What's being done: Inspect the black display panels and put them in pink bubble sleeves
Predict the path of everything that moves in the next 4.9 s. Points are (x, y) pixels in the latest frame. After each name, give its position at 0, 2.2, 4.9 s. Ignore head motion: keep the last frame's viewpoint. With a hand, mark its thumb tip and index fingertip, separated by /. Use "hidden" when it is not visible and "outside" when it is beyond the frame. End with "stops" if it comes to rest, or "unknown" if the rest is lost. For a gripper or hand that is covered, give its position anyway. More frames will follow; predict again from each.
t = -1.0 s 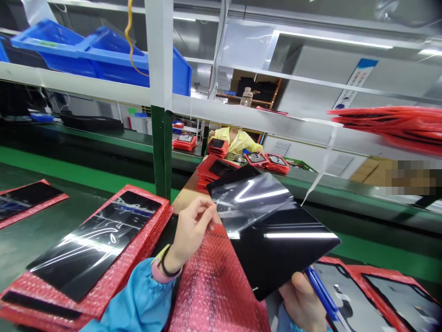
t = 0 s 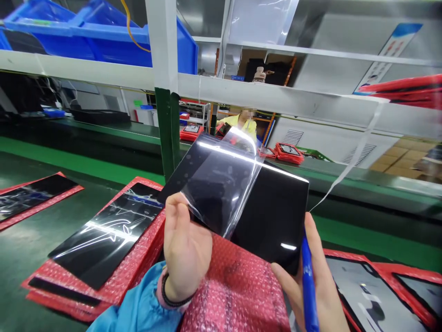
black display panel with clear film: (238, 198) (236, 244) (311, 289)
blue pen: (308, 284) (352, 327) outside
left hand: (182, 203)/(186, 200) (191, 182)/(189, 187) (255, 293)/(226, 217)
right hand: (272, 255)/(306, 216) (297, 284)/(293, 302) (369, 290)/outside

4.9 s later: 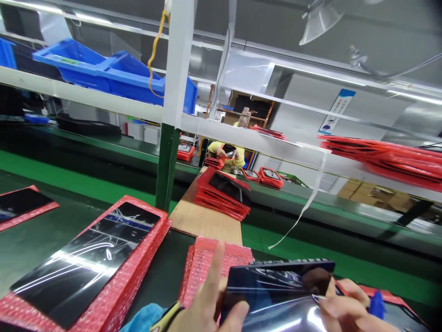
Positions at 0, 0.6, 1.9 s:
black display panel with clear film: (280, 300) (268, 291) (258, 306)
blue pen: (376, 307) (320, 280) (331, 297)
left hand: (237, 306)/(215, 239) (247, 319)/(244, 250) (227, 235)/(226, 222)
right hand: (319, 297)/(360, 325) (299, 269)/(312, 269) (290, 260)/(300, 259)

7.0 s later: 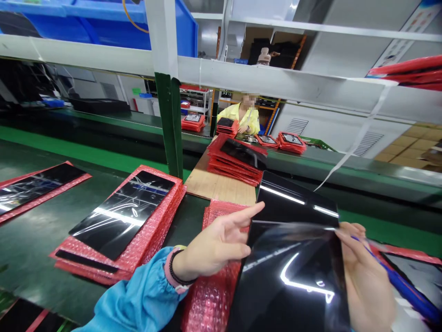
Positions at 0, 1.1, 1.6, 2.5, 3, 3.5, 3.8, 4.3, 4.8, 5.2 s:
black display panel with clear film: (294, 263) (234, 275) (238, 282) (132, 250) (111, 223) (117, 224) stops
black display panel with clear film: hidden hidden hidden (239, 279) (239, 279) (239, 279) (239, 279) (239, 279) (237, 272) (250, 234)
pink bubble sleeve: (218, 277) (218, 277) (238, 283) (142, 248) (118, 226) stops
blue pen: (401, 284) (279, 226) (277, 247) (292, 253) (306, 289) (301, 302) (301, 301) (303, 298) (300, 306) (353, 295)
left hand: (260, 258)/(265, 205) (210, 243)/(206, 249) (214, 259)/(209, 253) (131, 214)/(145, 192) (112, 201)/(116, 189) (114, 199)/(111, 186) (171, 226)/(173, 213) (212, 254)/(212, 250) (227, 246)/(230, 241) (243, 219)/(238, 195)
right hand: (337, 225)/(353, 227) (270, 216)/(269, 214) (264, 230)/(266, 220) (278, 230)/(275, 222) (287, 260)/(273, 261) (262, 275)/(278, 301) (263, 276)/(279, 301) (268, 269)/(276, 292) (271, 275)/(268, 296) (334, 253)/(314, 237)

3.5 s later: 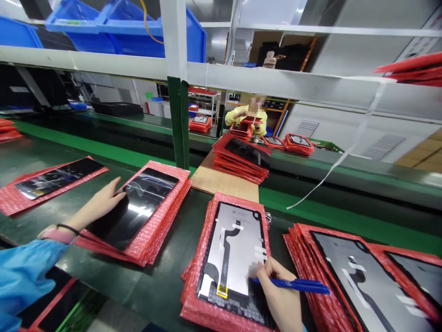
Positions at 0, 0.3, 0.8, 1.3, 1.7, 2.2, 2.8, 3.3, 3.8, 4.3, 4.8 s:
black display panel with clear film: (235, 258) (235, 258) (235, 258) (233, 252) (246, 216) (259, 205) (250, 199) (262, 192) (263, 191) (278, 188) (280, 189)
blue pen: (294, 285) (294, 285) (294, 279) (291, 285) (341, 276) (343, 246) (329, 229) (323, 220) (329, 229) (323, 248) (337, 255)
left hand: (128, 186)/(126, 176) (177, 210)/(179, 201) (212, 237)/(212, 234) (226, 231)/(229, 226) (240, 204)/(237, 185) (248, 187)/(244, 177) (239, 179)/(239, 170) (240, 192)/(257, 188) (251, 210)/(266, 205) (258, 229)/(265, 234) (228, 167)/(226, 171)
right hand: (258, 260)/(272, 284) (259, 262)/(273, 285) (263, 253)/(270, 275) (265, 257)/(262, 277) (325, 239)/(309, 226) (295, 210)/(294, 210) (289, 201)/(285, 197) (323, 202)/(283, 186) (306, 203)/(282, 197) (293, 223)/(286, 200) (311, 224)/(302, 210)

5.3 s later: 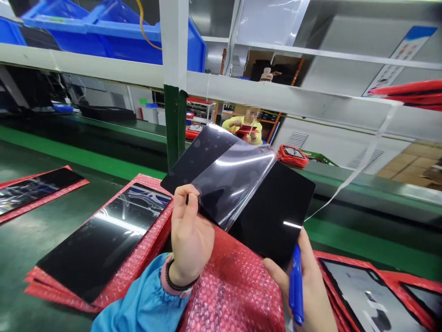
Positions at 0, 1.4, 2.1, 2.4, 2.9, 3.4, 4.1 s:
black display panel with clear film: (240, 194) (235, 231) (249, 253) (252, 245) (268, 239) (324, 296) (319, 293)
blue pen: (297, 281) (356, 330) (308, 312) (308, 300) (368, 329) outside (396, 305)
left hand: (191, 192)/(194, 193) (194, 181)/(192, 190) (204, 187)/(219, 212) (207, 192)/(223, 215) (225, 227)/(244, 234) (261, 289)/(251, 233) (283, 324)/(276, 238)
right hand: (262, 253)/(288, 213) (290, 275)/(281, 257) (263, 272)/(275, 234) (263, 268)/(330, 265) (285, 284)/(296, 298) (368, 286)/outside (348, 259)/(392, 274)

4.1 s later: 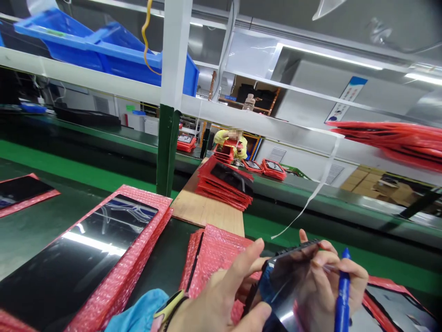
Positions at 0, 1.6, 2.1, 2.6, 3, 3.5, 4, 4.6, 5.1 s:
black display panel with clear film: (290, 290) (260, 283) (266, 293) (267, 290) (270, 294) (278, 298) (279, 301) (223, 322) (219, 324)
blue pen: (343, 293) hidden (338, 277) (352, 287) (341, 283) (347, 285) (340, 281) (276, 263) (267, 257)
left hand: (262, 321)/(256, 244) (237, 230)/(241, 219) (239, 229)/(238, 212) (236, 226)/(240, 214) (237, 234)/(242, 220) (260, 283)/(249, 221) (252, 262)/(248, 213) (216, 253)/(216, 234) (207, 261)/(205, 236)

